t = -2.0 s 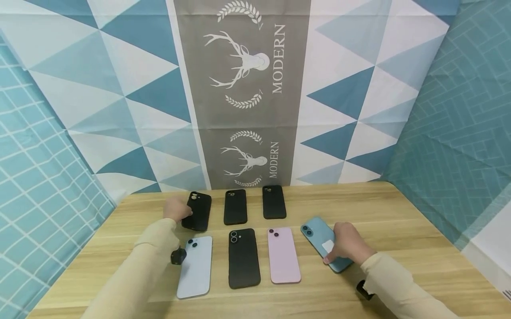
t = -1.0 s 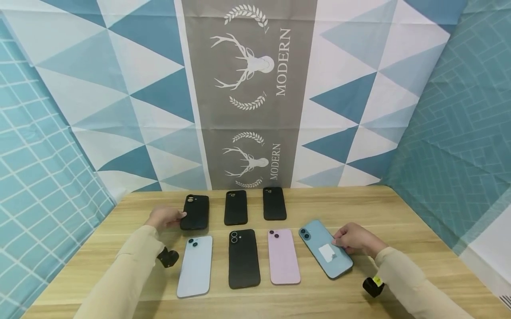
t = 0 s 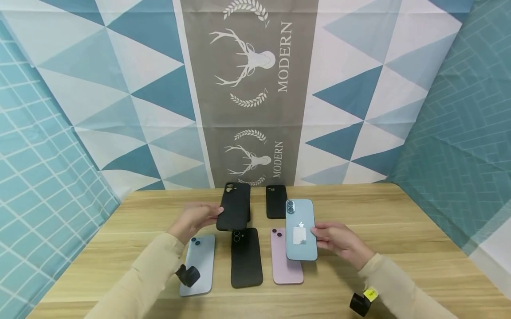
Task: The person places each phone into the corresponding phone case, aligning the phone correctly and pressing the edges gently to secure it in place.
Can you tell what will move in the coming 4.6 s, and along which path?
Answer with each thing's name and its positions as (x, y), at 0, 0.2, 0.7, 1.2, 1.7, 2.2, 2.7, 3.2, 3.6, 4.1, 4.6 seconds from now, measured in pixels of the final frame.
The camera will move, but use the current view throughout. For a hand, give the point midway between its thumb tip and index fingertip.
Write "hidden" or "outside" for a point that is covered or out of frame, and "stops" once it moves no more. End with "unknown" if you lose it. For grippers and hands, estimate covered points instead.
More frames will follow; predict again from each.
black phone case: (234, 206) (243, 209) (256, 214) (269, 219) (272, 226) (270, 229) (266, 228) (267, 225) (267, 223) (262, 217) (263, 217)
teal phone with white sticker: (300, 229) (293, 229) (285, 231) (280, 236) (273, 228) (270, 230) (266, 228) (267, 225) (267, 223) (262, 217) (263, 217)
left hand: (216, 211) (225, 213) (238, 217) (251, 223) (255, 229) (253, 233) (255, 234) (254, 229) (257, 232) (250, 227) (250, 224)
right hand: (307, 232) (300, 232) (292, 233) (282, 228) (282, 229) (280, 230) (274, 226) (274, 227) (277, 224) (270, 238) (270, 237)

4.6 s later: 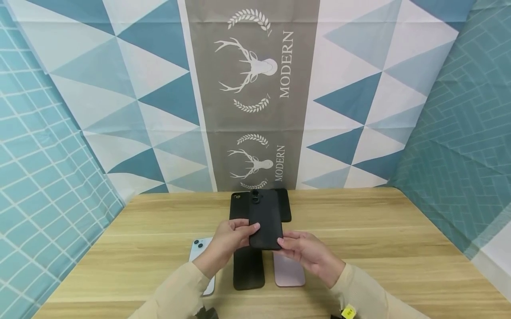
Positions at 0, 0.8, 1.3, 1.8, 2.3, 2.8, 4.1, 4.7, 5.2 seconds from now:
black phone case: (265, 219) (268, 217) (264, 216) (269, 218) (271, 223) (268, 227) (270, 239) (268, 242) (270, 245)
teal phone with white sticker: (265, 219) (268, 217) (264, 216) (269, 218) (271, 223) (268, 227) (270, 239) (268, 242) (270, 245)
left hand: (252, 226) (256, 234) (253, 232) (257, 234) (258, 237) (252, 234) stops
right hand: (272, 239) (272, 237) (270, 232) (270, 233) (271, 239) (268, 243) (272, 241) (269, 242) (278, 227)

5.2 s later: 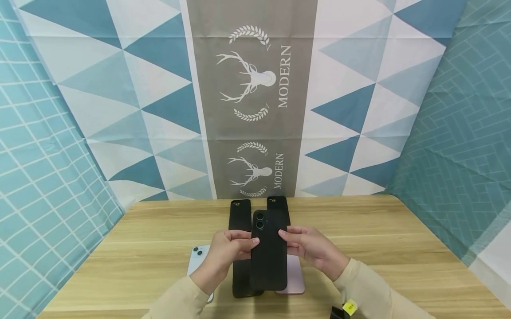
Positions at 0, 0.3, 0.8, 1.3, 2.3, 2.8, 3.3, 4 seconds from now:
black phone case: (269, 250) (271, 253) (271, 254) (270, 256) (274, 268) (273, 268) (271, 269) (270, 275)
teal phone with white sticker: (269, 250) (271, 253) (271, 254) (270, 256) (274, 268) (273, 268) (271, 269) (270, 275)
left hand: (252, 240) (256, 243) (255, 238) (253, 240) (259, 250) (258, 248) (258, 244) (257, 250)
right hand: (277, 232) (273, 236) (273, 237) (273, 239) (272, 238) (270, 239) (269, 242) (273, 237)

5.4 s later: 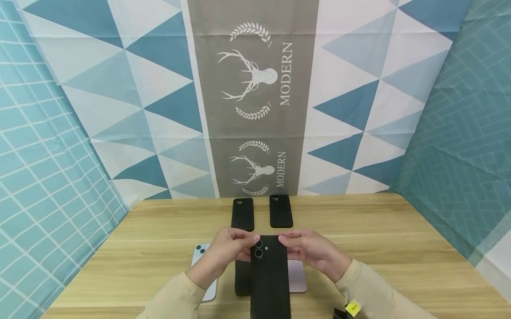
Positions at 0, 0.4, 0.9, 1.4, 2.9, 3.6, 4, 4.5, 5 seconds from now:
black phone case: (270, 277) (266, 274) (267, 266) (270, 267) (270, 251) (270, 243) (271, 239) (271, 241) (267, 235)
teal phone with white sticker: (270, 277) (266, 274) (267, 266) (270, 267) (270, 251) (270, 243) (271, 239) (271, 241) (267, 235)
left hand: (255, 242) (252, 237) (251, 229) (252, 230) (255, 242) (255, 234) (258, 242) (260, 250) (255, 245)
right hand: (270, 241) (268, 239) (268, 241) (270, 244) (273, 231) (272, 245) (272, 241) (272, 242) (268, 251)

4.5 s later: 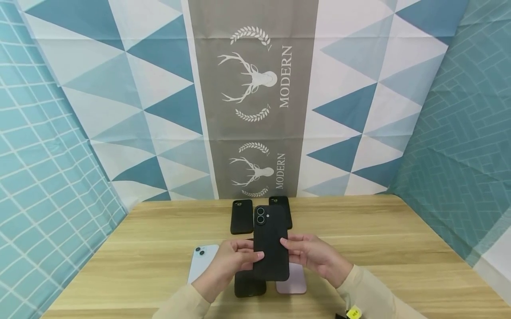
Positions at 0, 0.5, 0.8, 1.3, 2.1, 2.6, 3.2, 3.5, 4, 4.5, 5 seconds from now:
black phone case: (271, 242) (266, 236) (266, 237) (276, 232) (321, 243) (327, 253) (335, 258) (335, 259) (333, 260) (333, 265) (333, 265)
teal phone with white sticker: (271, 242) (267, 236) (267, 237) (276, 233) (322, 244) (329, 255) (336, 261) stops
left hand: (260, 251) (255, 246) (256, 246) (258, 247) (213, 260) (202, 276) (205, 278) (205, 277) stops
right hand: (272, 243) (268, 252) (267, 254) (277, 249) (323, 259) (331, 269) (341, 277) (345, 278) (347, 273) (304, 227) (281, 215)

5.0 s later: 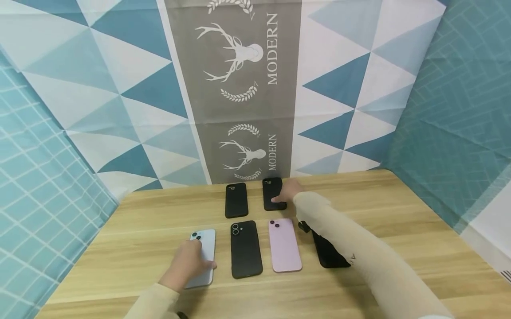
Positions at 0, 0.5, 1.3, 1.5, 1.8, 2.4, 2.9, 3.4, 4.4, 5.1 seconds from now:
pale blue phone: (204, 256) (204, 256) (198, 259) (198, 259) (197, 259) (198, 256) (198, 254) (199, 254) (231, 218) (228, 219)
black phone case: (273, 193) (270, 194) (273, 197) (275, 196) (273, 196) (277, 196) (281, 195) (294, 192) (263, 207) (235, 227)
left hand: (202, 262) (202, 263) (199, 265) (199, 269) (199, 270) (196, 267) (190, 257) (185, 256) (220, 221) (229, 221)
right hand: (274, 198) (266, 199) (277, 200) (278, 200) (277, 200) (281, 200) (291, 195) (304, 192) (284, 209) (267, 221)

